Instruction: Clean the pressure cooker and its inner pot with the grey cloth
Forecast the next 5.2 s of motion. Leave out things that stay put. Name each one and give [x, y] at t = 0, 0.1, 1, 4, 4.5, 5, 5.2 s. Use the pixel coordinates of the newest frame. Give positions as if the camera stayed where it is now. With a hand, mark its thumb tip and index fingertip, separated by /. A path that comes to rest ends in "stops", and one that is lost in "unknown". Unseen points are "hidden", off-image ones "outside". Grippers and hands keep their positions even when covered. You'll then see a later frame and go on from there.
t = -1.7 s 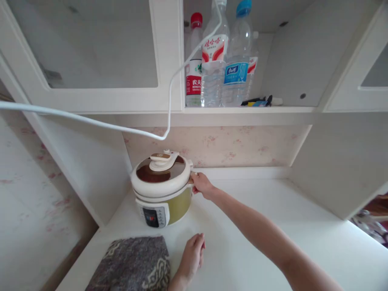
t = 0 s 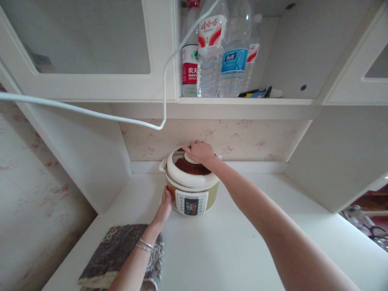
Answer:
green and white pressure cooker body: [192, 194] [192, 194] [206, 191] [210, 186] stops
white-rimmed pressure cooker lid: [192, 167] [192, 166] [207, 155] [271, 205] [280, 208] stops
gold inner pot with black interior: hidden hidden [211, 169] [211, 169] [219, 168] [224, 167] [225, 165]
left hand: [167, 190]/[167, 185] [169, 189]/[168, 183] [186, 188]/[181, 183] [185, 173]/[186, 174] [194, 169]/[190, 167] [194, 164]/[193, 161] [194, 159]/[193, 158]
right hand: [182, 147]/[191, 146] [183, 148]/[192, 146] [197, 141]/[200, 140] [290, 214]/[287, 205] [297, 230]/[299, 224] [306, 237]/[305, 235] [304, 237]/[302, 236]

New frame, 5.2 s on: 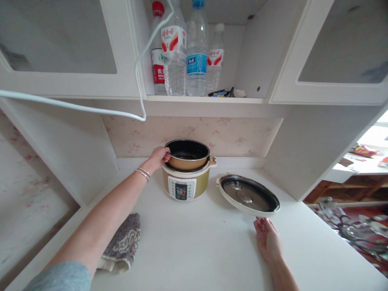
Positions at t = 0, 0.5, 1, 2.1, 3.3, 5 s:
gold inner pot with black interior: [187, 155] [167, 134] [107, 152] [107, 199] [119, 201] [107, 203]
grey patterned cloth: [122, 244] [122, 244] [122, 244] [175, 219] [179, 216] [146, 171]
left hand: [171, 152]/[169, 152] [147, 130]/[144, 131] [80, 157]/[67, 160] [88, 205]/[80, 207] [100, 214]/[94, 218] [92, 211]/[87, 214]
right hand: [262, 219]/[262, 218] [264, 221]/[264, 220] [212, 237]/[211, 239] [178, 237]/[174, 220] [190, 223]/[180, 212] [144, 168]/[148, 159]

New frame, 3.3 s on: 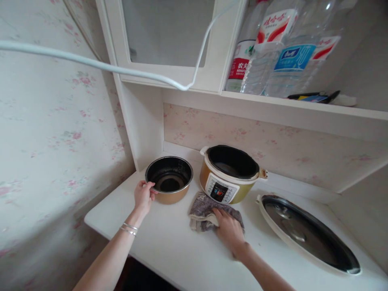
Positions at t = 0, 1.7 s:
grey patterned cloth: [212, 213] [198, 162]
right hand: [222, 225]/[213, 210] [195, 158]/[198, 151]

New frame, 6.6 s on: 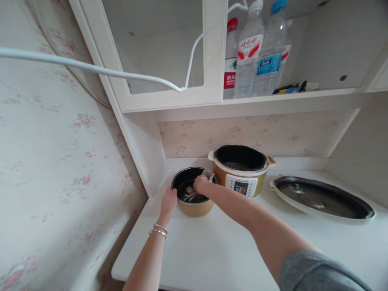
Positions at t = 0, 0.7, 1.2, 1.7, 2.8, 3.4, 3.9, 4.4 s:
gold inner pot with black interior: [194, 192] [186, 186] [188, 186] [188, 183] [191, 178] stops
grey patterned cloth: [199, 185] [211, 156] [210, 185] hidden [212, 187] stops
left hand: [174, 189]/[175, 186] [174, 192]/[171, 183] [184, 195]/[183, 190] [208, 197]/[209, 188] [201, 194]/[204, 190] [191, 191]/[192, 189] [185, 191]/[189, 185] [194, 189]/[196, 187]
right hand: [195, 189]/[195, 190] [208, 162]/[208, 158] [214, 196]/[214, 181] unknown

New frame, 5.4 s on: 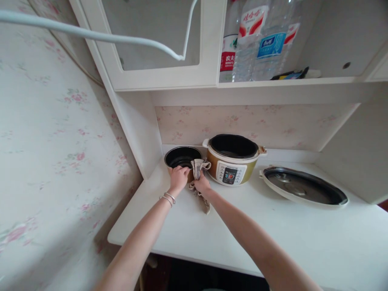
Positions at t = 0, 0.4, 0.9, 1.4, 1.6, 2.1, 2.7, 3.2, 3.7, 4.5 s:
grey patterned cloth: [203, 175] [204, 175] [201, 181] [198, 188] [203, 186] [217, 202] [214, 203] [217, 190] [234, 125] [234, 142]
left hand: [188, 169]/[189, 172] [180, 167]/[183, 164] [187, 169]/[188, 170] [200, 178]/[198, 174] [206, 179]/[204, 172] [203, 186]/[212, 188] [206, 193]/[211, 195] [211, 173]/[212, 174] [241, 125]/[240, 123] [231, 148]/[233, 152]

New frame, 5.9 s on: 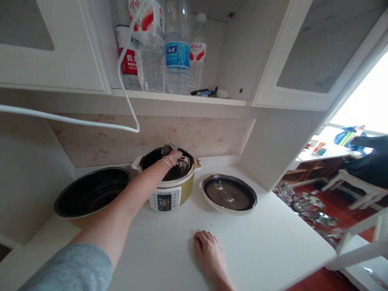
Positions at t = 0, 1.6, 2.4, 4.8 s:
grey patterned cloth: [176, 161] [165, 170] hidden [168, 148]
left hand: [185, 158]/[186, 156] [165, 166]/[166, 163] unknown

